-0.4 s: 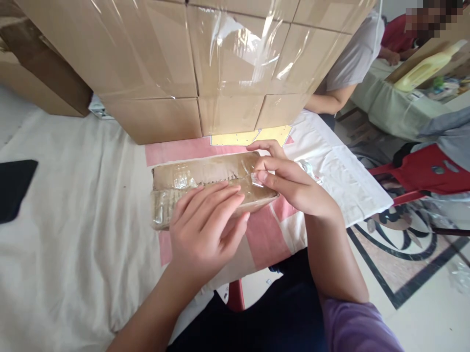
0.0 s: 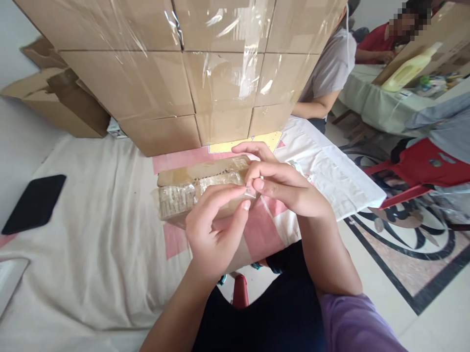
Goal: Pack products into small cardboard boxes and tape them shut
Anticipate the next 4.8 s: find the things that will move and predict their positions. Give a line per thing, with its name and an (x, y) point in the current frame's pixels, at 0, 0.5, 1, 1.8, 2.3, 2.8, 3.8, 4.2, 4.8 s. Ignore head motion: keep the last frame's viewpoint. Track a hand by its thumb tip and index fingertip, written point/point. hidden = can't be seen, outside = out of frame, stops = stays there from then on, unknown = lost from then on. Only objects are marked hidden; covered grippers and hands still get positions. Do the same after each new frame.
small taped cardboard box: (202, 188) (202, 188) (202, 188) (202, 188) (202, 188) (206, 193) (205, 186) (216, 193) (210, 178)
strip of clear tape: (250, 193) (248, 197) (243, 197) (247, 207) (254, 183) (239, 170) (239, 174) hidden hidden
left hand: (245, 200)/(249, 191) (241, 205)/(238, 210) (241, 201)/(235, 196) (241, 209)/(240, 214) (240, 207)/(237, 202) (231, 203)/(233, 179) (226, 198)/(228, 180) (277, 246)/(286, 251) (272, 229)/(276, 226)
right hand: (252, 182)/(252, 198) (249, 190)/(253, 205) (239, 192)/(244, 206) (240, 209)/(252, 205) (267, 157)/(266, 164) (247, 161)/(251, 169) (244, 173)/(251, 173) (250, 173)/(255, 174) (239, 166)/(244, 172)

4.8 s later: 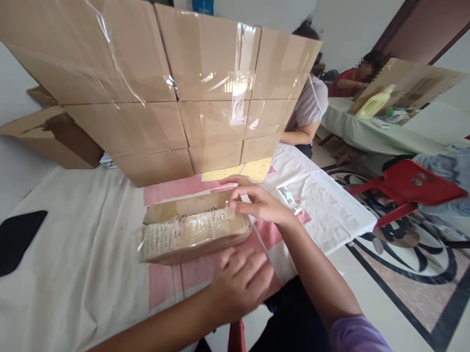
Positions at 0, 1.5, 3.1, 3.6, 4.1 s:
small taped cardboard box: (195, 228) (194, 226) (365, 188) (307, 149) (311, 154)
left hand: (264, 270)/(267, 266) (237, 241)/(234, 229) unknown
right hand: (227, 205)/(232, 210) (228, 208)/(227, 201) (341, 200)/(379, 195) (302, 174)/(316, 165) (387, 195)/(375, 204)

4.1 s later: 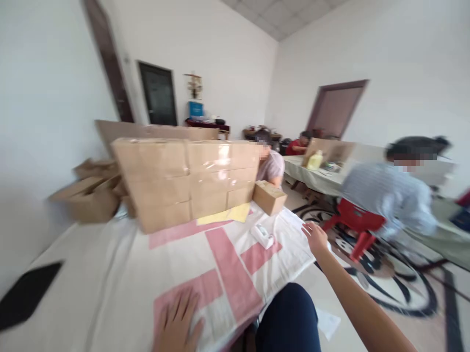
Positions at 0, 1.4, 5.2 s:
small cardboard box with notched flaps: (92, 199) (92, 199) (197, 265)
green and white drink carton: hidden (107, 205) (264, 205)
left hand: (198, 318)/(201, 295) (96, 217)/(45, 219) (183, 295)/(164, 271)
right hand: (312, 218)/(312, 226) (114, 221)/(117, 214) (261, 208)/(259, 192)

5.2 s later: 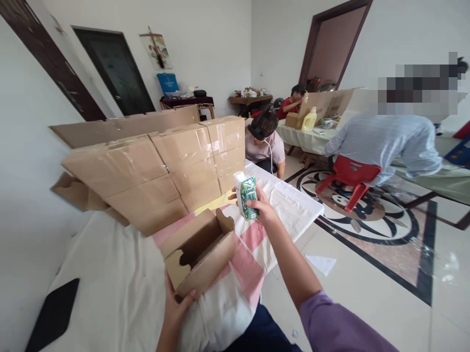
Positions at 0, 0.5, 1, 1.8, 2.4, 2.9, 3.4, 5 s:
small cardboard box with notched flaps: (200, 254) (205, 252) (205, 253) (205, 254) (204, 257) stops
green and white drink carton: (248, 197) (195, 261) (204, 266) (213, 261) hidden hidden hidden hidden
left hand: (192, 283)/(171, 266) (194, 293)/(171, 263) unknown
right hand: (245, 200)/(242, 182) (211, 259)/(194, 256) (212, 264)/(204, 262) (246, 230)/(233, 232) (235, 246)/(235, 225) (233, 243)/(231, 228) (235, 239)/(231, 226) unknown

